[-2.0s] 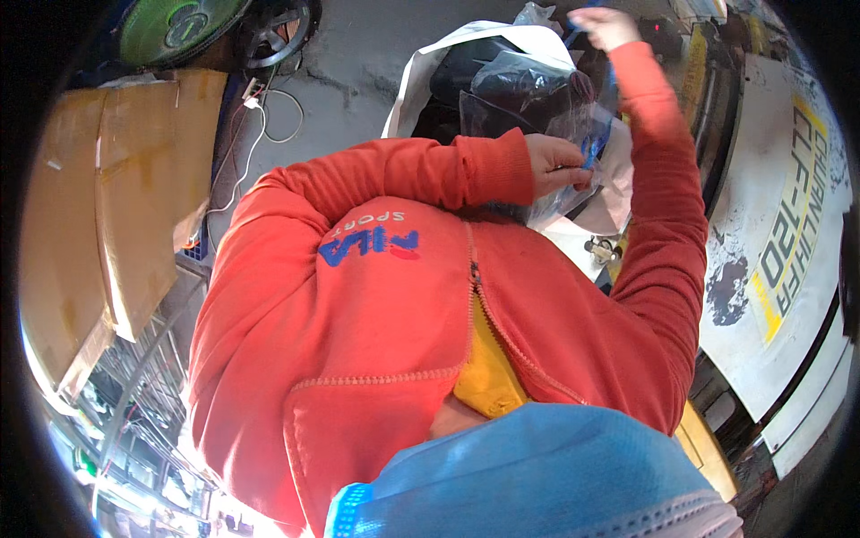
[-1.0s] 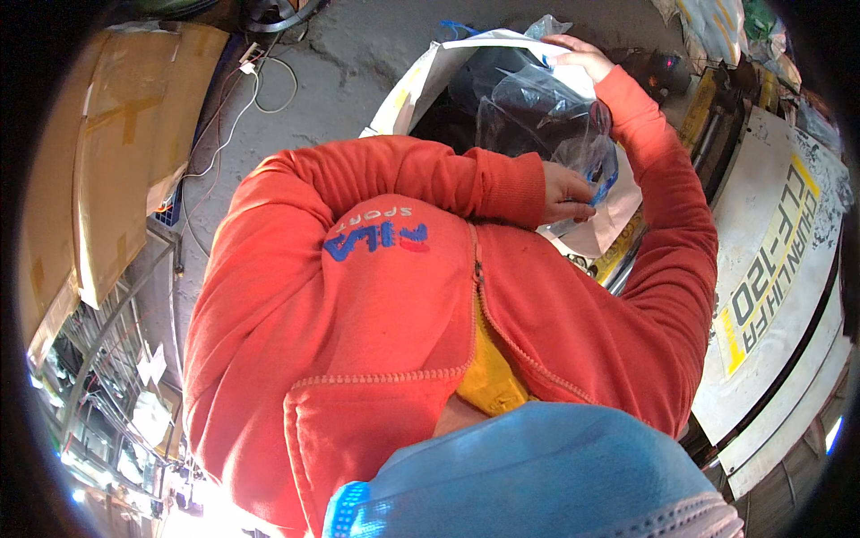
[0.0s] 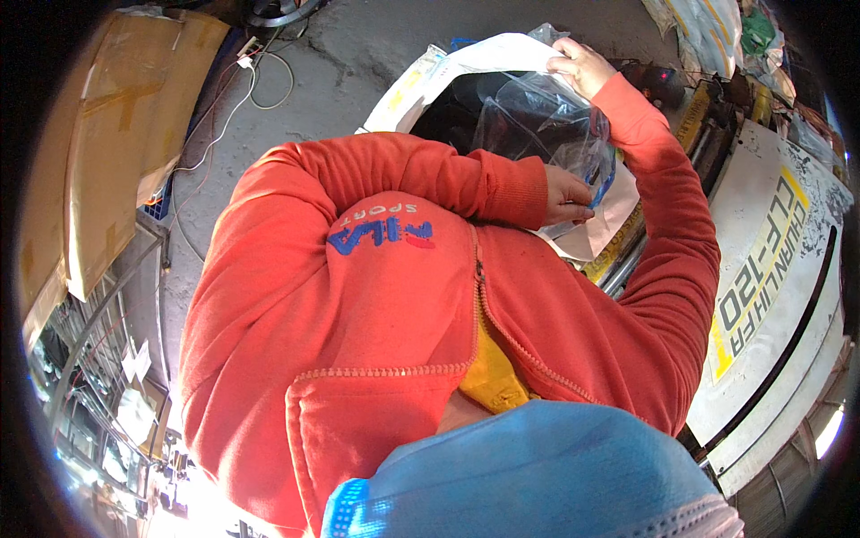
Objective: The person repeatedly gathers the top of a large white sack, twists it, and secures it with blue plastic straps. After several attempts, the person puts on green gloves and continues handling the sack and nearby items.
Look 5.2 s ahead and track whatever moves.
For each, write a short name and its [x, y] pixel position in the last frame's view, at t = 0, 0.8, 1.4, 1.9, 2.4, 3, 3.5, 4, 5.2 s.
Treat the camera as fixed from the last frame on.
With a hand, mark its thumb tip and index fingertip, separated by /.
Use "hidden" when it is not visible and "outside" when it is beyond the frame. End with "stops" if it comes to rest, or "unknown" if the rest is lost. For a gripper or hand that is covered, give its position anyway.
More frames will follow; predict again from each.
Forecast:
large white woven sack: [500, 114] [497, 116] [498, 114] [504, 115] [508, 118] [521, 123] [521, 123] [530, 150] [516, 173]
blue plastic strap: [607, 175] [605, 177] [605, 175] [609, 149] [610, 158] [636, 66] [600, 61] [562, 73] [527, 142]
clear plastic bag: [542, 128] [539, 126] [539, 127] [543, 125] [545, 129] [550, 175] [550, 175] [526, 159] [517, 176]
left hand: [588, 220]/[573, 216] [590, 223]/[574, 218] [591, 222]/[574, 217] [598, 206]/[589, 211] [599, 206]/[592, 212] [575, 167]/[591, 149] [568, 71]/[559, 101] [535, 91]/[522, 126] [498, 150]/[484, 166]
right hand: [561, 71]/[542, 58] [556, 73]/[555, 37] [556, 70]/[538, 52] [574, 48]/[572, 43] [550, 69]/[549, 64] [687, 85]/[663, 112] [694, 148]/[708, 117] [538, 111]/[571, 92] [551, 121]/[602, 90]

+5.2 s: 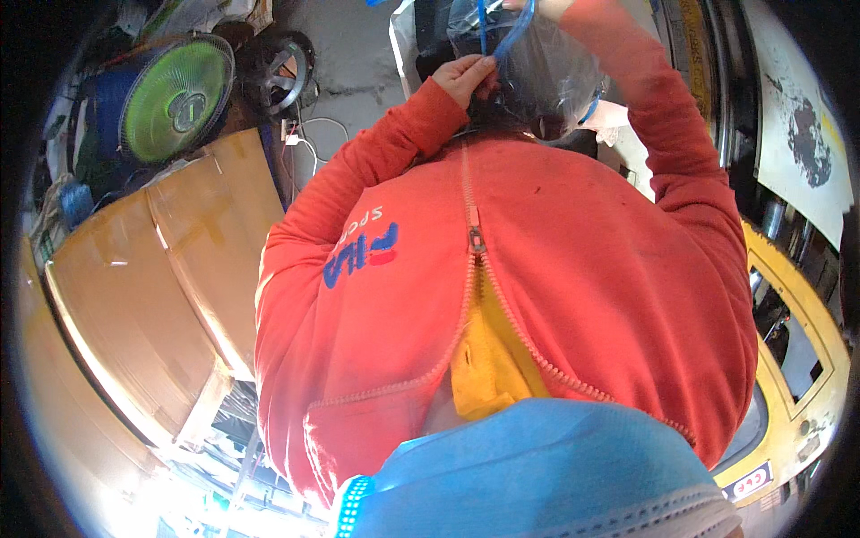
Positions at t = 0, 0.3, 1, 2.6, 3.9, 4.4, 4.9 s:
large white woven sack: [511, 61] [511, 61] [529, 80] [522, 102] [511, 106] stops
blue plastic strap: [511, 34] [510, 36] [510, 43] [505, 59] [493, 70] [664, 212] [653, 266]
clear plastic bag: [531, 67] [531, 67] [535, 61] [523, 78] [495, 131] stops
left hand: [490, 58]/[495, 79] [487, 55]/[494, 74] [484, 66]/[491, 87] [489, 81]/[495, 97] [508, 125]/[508, 119] [507, 125]/[503, 120] [491, 122]/[487, 114]
right hand: [514, 2]/outside [536, 134]/[542, 93] [530, 111]/[541, 83] [515, 110]/[535, 93] [515, 94]/[539, 72] [775, 319]/[774, 299] [739, 434]/[736, 433]

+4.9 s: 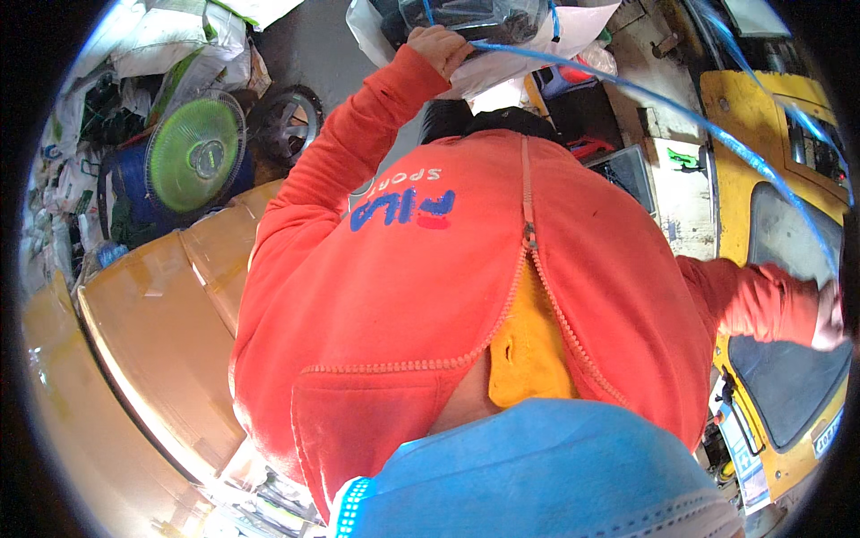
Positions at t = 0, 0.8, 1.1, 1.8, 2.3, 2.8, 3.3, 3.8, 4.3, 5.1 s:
large white woven sack: [481, 34] [483, 41] [487, 42] [482, 51] [478, 52] stops
blue plastic strap: [685, 114] [603, 94] [553, 66] [524, 113] [509, 94] [511, 99] [520, 103] [520, 112] [519, 115] [560, 116]
left hand: [468, 56]/[463, 53] [459, 88]/[452, 76] [454, 98]/[469, 93] [464, 93]/[462, 84] [447, 84]/[457, 72] [451, 84]/[455, 73] [467, 92]/[455, 78] [464, 90]/[453, 80] [455, 88]/[455, 81] [465, 94]/[453, 85]

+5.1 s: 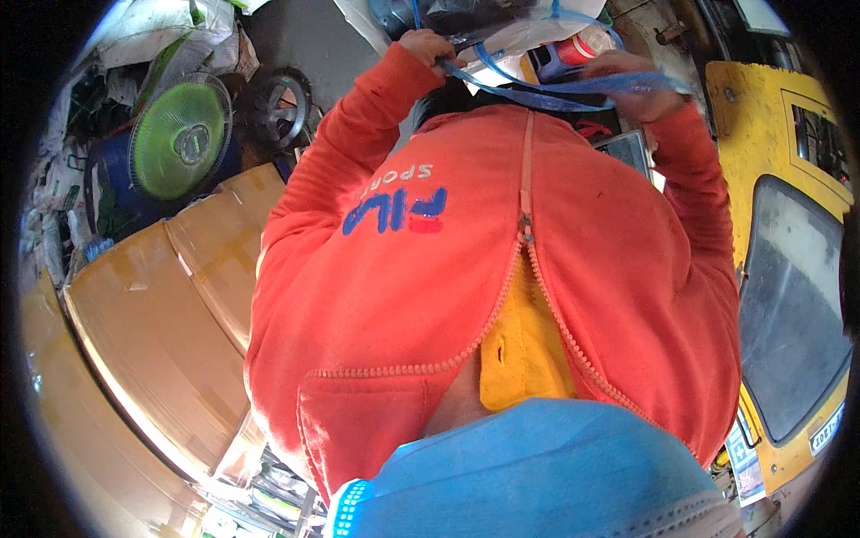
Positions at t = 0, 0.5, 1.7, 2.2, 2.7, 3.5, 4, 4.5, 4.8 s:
large white woven sack: [470, 24] [467, 25] [467, 11] outside outside outside outside outside outside
blue plastic strap: [564, 94] [545, 88] [653, 118] outside outside outside outside outside outside
left hand: [463, 68]/[450, 59] [464, 71]/[448, 64] [498, 43]/[495, 24] [505, 23]/[514, 47] outside/[462, 2] outside outside outside outside
right hand: [606, 90]/[592, 73] [504, 71]/[501, 70] [781, 190]/[764, 153] unknown

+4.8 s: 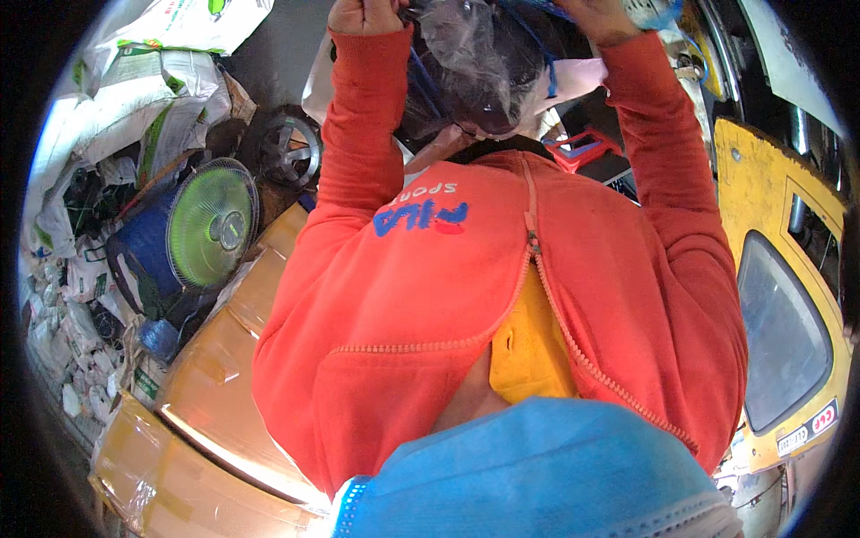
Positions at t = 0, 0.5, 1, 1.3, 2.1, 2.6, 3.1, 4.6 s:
large white woven sack: [457, 67] [440, 68] [470, 57] [464, 57] [503, 77] [481, 65] [488, 60] [500, 60]
blue plastic strap: [531, 30] outside outside outside [560, 46] outside outside outside
small black snips: hidden hidden [688, 176] [683, 175] [664, 91] [643, 53] [634, 31] [647, 32]
left hand: outside outside outside outside outside [617, 15]/[590, 23] [585, 12]/[560, 14] [597, 24]/[581, 20]
right hand: outside [657, 34]/[681, 1] [622, 206]/[620, 201] [668, 175]/[671, 172] [654, 77]/[641, 64] [584, 50]/[595, 32] [602, 32]/[590, 13] [606, 35]/[585, 17]

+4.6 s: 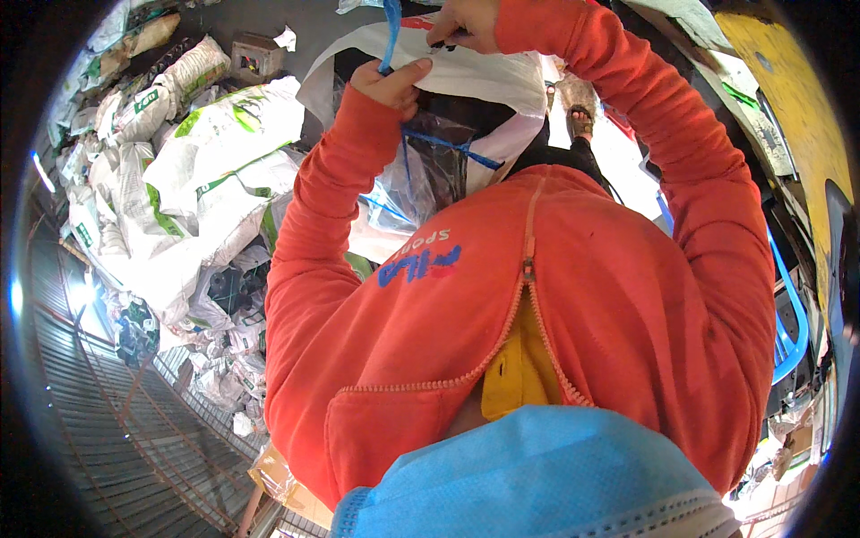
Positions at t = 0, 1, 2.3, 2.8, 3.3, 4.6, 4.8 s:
large white woven sack: [437, 114] [440, 121] [455, 113] [450, 174] [375, 295] [466, 107] [463, 107]
blue plastic strap: [392, 30] [388, 21] outside [358, 66] [360, 251] [367, 62] [356, 74]
small black snips: [443, 42] [452, 34] [744, 132] [763, 118] hidden hidden hidden
left hand: [427, 62]/[404, 83] [435, 47]/[415, 58] [412, 32]/[406, 46] [397, 92]/[389, 76] [277, 268]/[293, 265] [230, 234]/[258, 237] [230, 232]/[257, 236]
right hand: [459, 49]/[434, 44] [466, 35]/[445, 29] [727, 124]/[734, 122] [754, 97]/[762, 93] [400, 4]/outside outside/[486, 2] [496, 1]/[484, 7]

